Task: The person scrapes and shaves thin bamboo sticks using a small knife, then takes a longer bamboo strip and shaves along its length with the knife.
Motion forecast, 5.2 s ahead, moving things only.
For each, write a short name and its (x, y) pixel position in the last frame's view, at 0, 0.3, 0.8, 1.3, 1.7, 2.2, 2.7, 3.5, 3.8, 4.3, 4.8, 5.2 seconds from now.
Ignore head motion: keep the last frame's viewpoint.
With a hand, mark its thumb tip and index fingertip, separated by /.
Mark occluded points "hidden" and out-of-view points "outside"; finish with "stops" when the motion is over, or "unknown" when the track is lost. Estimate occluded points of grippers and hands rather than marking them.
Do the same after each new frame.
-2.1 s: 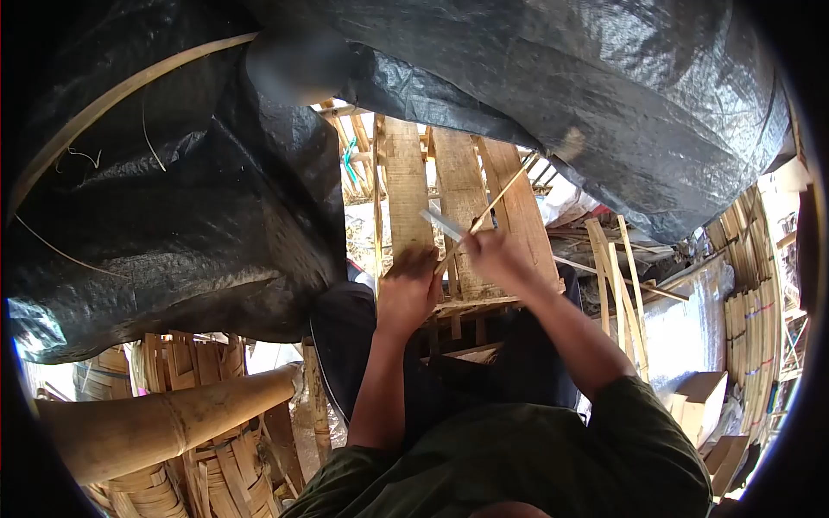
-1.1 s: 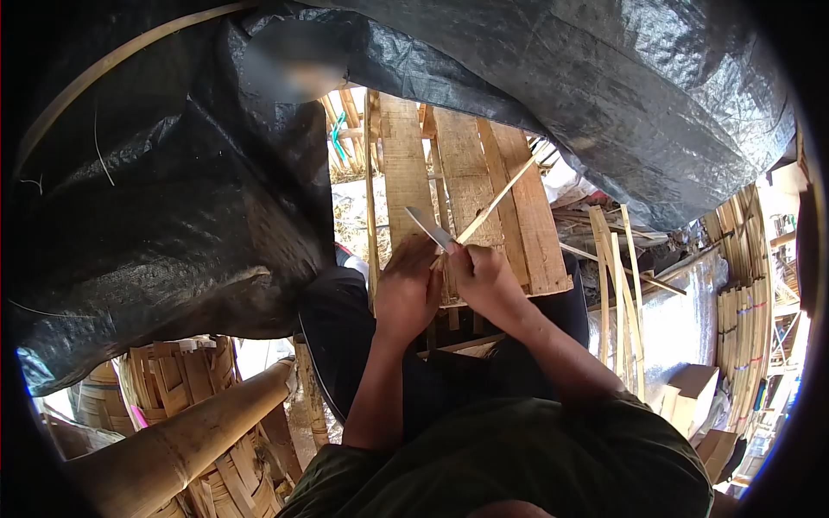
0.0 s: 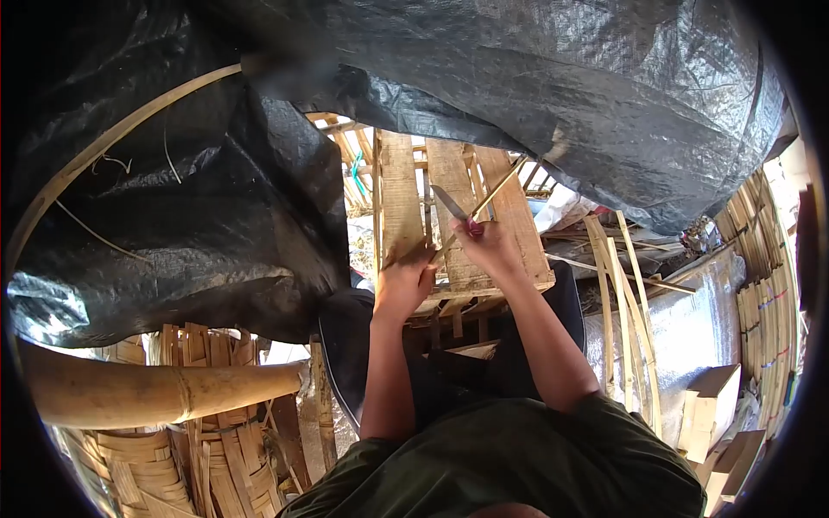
small knife with pink handle: (460, 214) (463, 216) (466, 217) (455, 224) (469, 210) (466, 204) (454, 226) (455, 216) (466, 211) (435, 240) (440, 226) (438, 218)
thin bamboo strip: (475, 212) (473, 211) (468, 214) (468, 214) (469, 208) (469, 209) (465, 214) (463, 212) (464, 217) (461, 218) (457, 213) (453, 212)
left hand: (433, 264)/(433, 246) (432, 266)/(433, 252) (438, 269)/(430, 262) (430, 268)/(431, 259) (434, 259)/(430, 253) (438, 262)/(432, 254) (435, 262)/(432, 248) (433, 258)/(426, 249) (432, 265)/(427, 252) (432, 262)/(426, 254) (426, 254)/(422, 249) (421, 248)/(419, 244)
right hand: (455, 223)/(470, 244) (469, 220)/(478, 238) (474, 220)/(488, 239) (461, 228)/(476, 249) (480, 215)/(489, 236) (473, 210)/(484, 230) (463, 223)/(475, 247) (462, 218)/(472, 240) (477, 212)/(489, 235) (445, 241)/(461, 258) (451, 222)/(460, 240) (448, 219)/(456, 239)

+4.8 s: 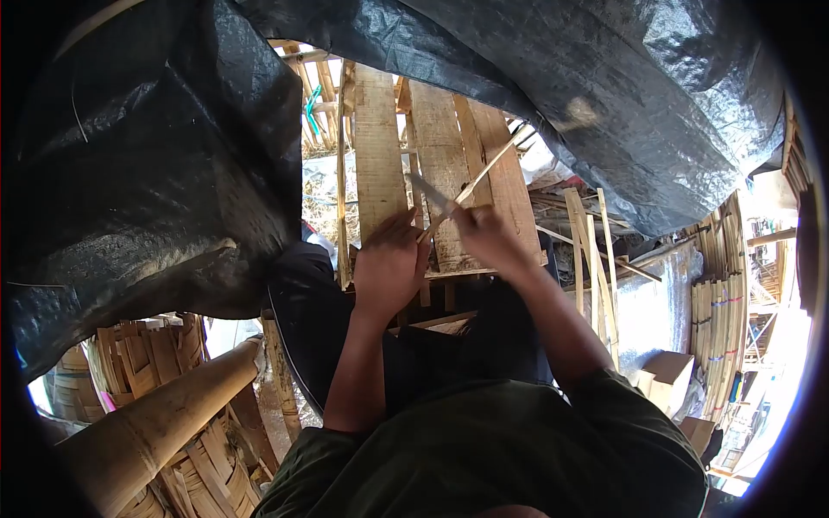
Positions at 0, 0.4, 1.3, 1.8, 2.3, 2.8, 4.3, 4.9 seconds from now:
small knife with pink handle: (440, 199) (441, 190) (428, 198) (429, 204) (458, 196) (503, 201) (478, 190) (442, 212)
thin bamboo strip: (469, 189) (465, 188) (461, 193) (465, 197) (481, 198) (500, 211) (488, 195) (481, 195)
left hand: (425, 238)/(418, 229) (421, 231)/(414, 222) (420, 233)/(413, 238) (423, 243)/(419, 250) (434, 250)/(430, 242) (448, 272)/(455, 250) (433, 245)/(425, 228) (428, 241)/(419, 225)
right hand: (459, 198)/(462, 219) (456, 195)/(459, 217) (443, 199)/(455, 222) (447, 210)/(455, 232) (471, 212)/(477, 225) (497, 237)/(505, 233) (489, 198)/(488, 217) (469, 216)/(474, 232)

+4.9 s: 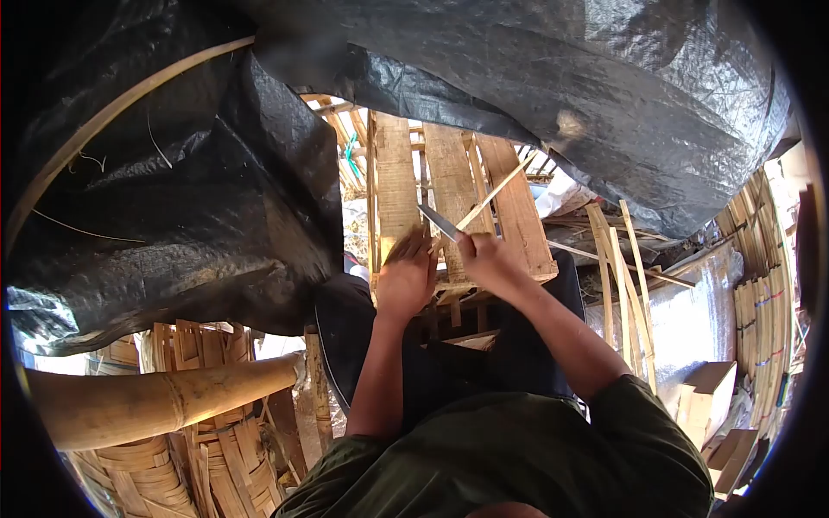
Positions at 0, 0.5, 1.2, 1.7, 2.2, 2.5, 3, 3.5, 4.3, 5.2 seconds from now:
small knife with pink handle: (447, 228) (435, 227) (465, 205) (460, 213) (453, 232) (439, 245) (471, 203) (448, 217) (449, 220) (463, 205)
left hand: (433, 252)/(428, 240) (432, 253)/(424, 247) (434, 255)/(426, 255) (434, 255)/(427, 252) (431, 251)/(427, 247) (432, 254)/(427, 250) (433, 251)/(432, 262) (437, 252)/(436, 266) (437, 253)/(435, 267) (438, 254)/(436, 260)
right hand: (468, 229)/(478, 244) (450, 232)/(460, 245) (471, 213)/(478, 233) (468, 219)/(479, 231) (464, 245)/(466, 267) (457, 259)/(459, 280) (478, 214)/(479, 227) (464, 218)/(472, 226) (464, 219)/(468, 240) (467, 218)/(472, 245)

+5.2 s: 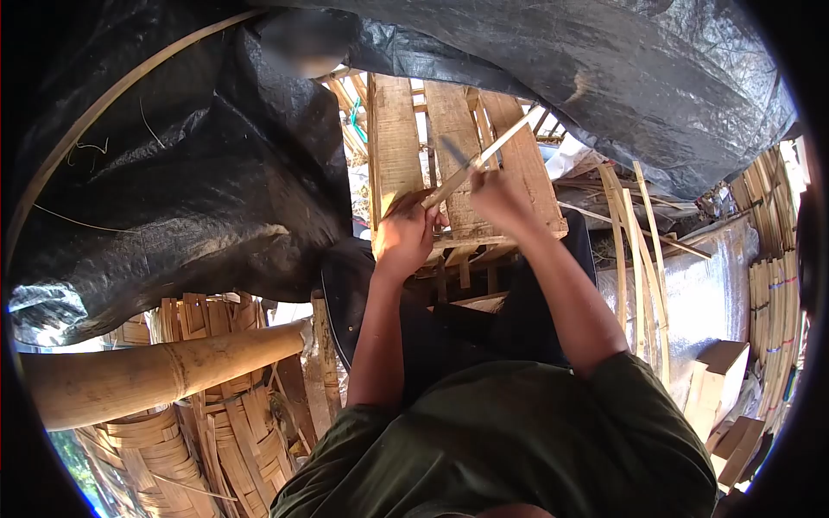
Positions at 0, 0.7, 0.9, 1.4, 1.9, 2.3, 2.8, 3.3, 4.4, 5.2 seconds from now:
small knife with pink handle: (461, 158) (423, 192) (456, 145) (433, 170) (432, 167) (480, 130) (468, 162) (473, 165) (481, 158) (484, 159)
left hand: (435, 208)/(434, 215) (419, 217)/(423, 214) (422, 207)/(428, 206) (432, 205)/(427, 197) (426, 203)/(424, 194) (421, 195)/(419, 186) (444, 218)/(439, 210) (448, 224)/(441, 220) (447, 216)/(439, 222) (443, 214)/(441, 222)
right hand: (465, 171)/(472, 200) (434, 192)/(443, 217) (456, 162)/(469, 147) (447, 193)/(453, 179) (445, 184)/(455, 175) (505, 141)/(506, 142) (478, 162)/(489, 174) (482, 171)/(491, 185) (486, 172)/(493, 187) (495, 167)/(502, 182)

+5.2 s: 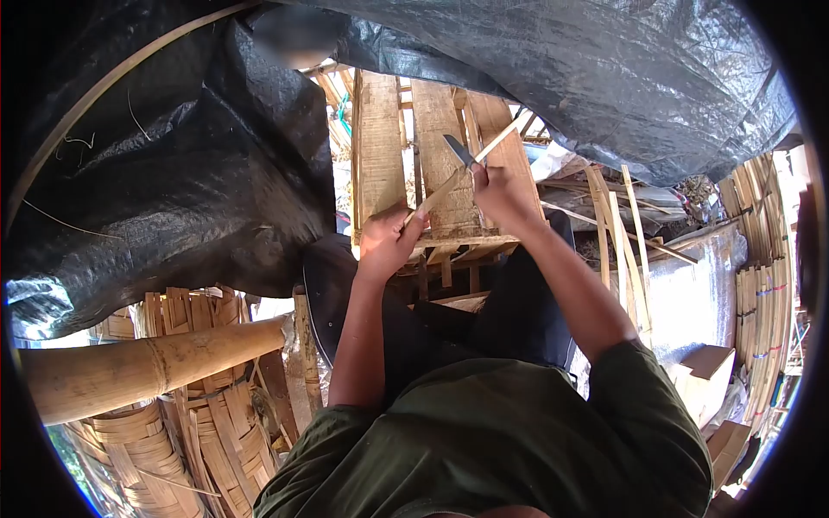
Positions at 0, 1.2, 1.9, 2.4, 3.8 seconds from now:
left hand: (421, 210)/(419, 219) (426, 214)/(419, 216) (429, 215)/(418, 222) (428, 215)/(424, 211) (433, 229)/(432, 221)
right hand: (476, 165)/(483, 180) (482, 176)/(486, 194) (481, 180)/(483, 204) (487, 180)/(488, 194) (486, 181)/(495, 191)

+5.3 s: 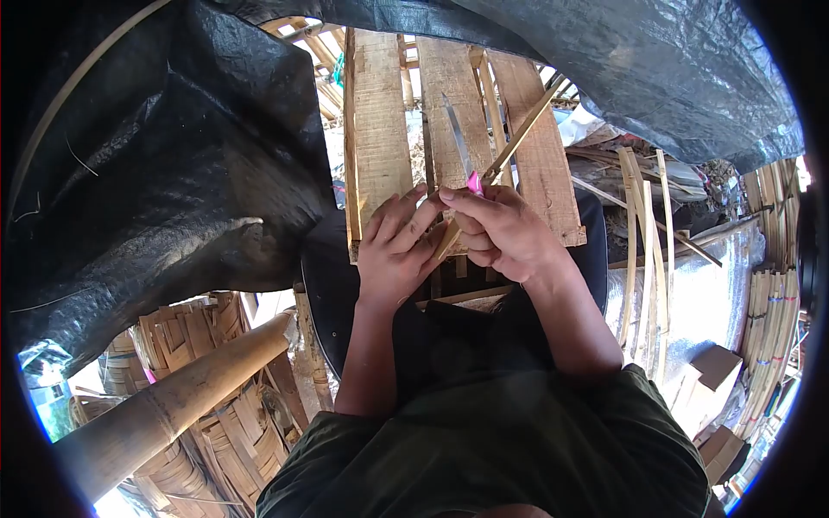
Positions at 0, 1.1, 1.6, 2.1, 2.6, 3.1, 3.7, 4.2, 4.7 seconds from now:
small knife with pink handle: (466, 158) (493, 160) (485, 163) (464, 168) (482, 153) (472, 153) (447, 168) (469, 154) (471, 154)
left hand: (445, 236)/(440, 230) (434, 228)/(429, 227) (429, 228)/(429, 212) (430, 230)/(428, 218) (432, 228)/(427, 223) (431, 225)/(427, 235) (425, 218)/(423, 233) (430, 228)/(425, 234) (435, 232)/(428, 231)
right hand: (448, 193)/(453, 211) (507, 183)/(504, 203) (497, 180)/(505, 204) (477, 182)/(490, 207) (489, 168)/(491, 200) (478, 168)/(483, 188) (459, 181)/(469, 197) (478, 165)/(489, 182) (475, 162)/(489, 186)

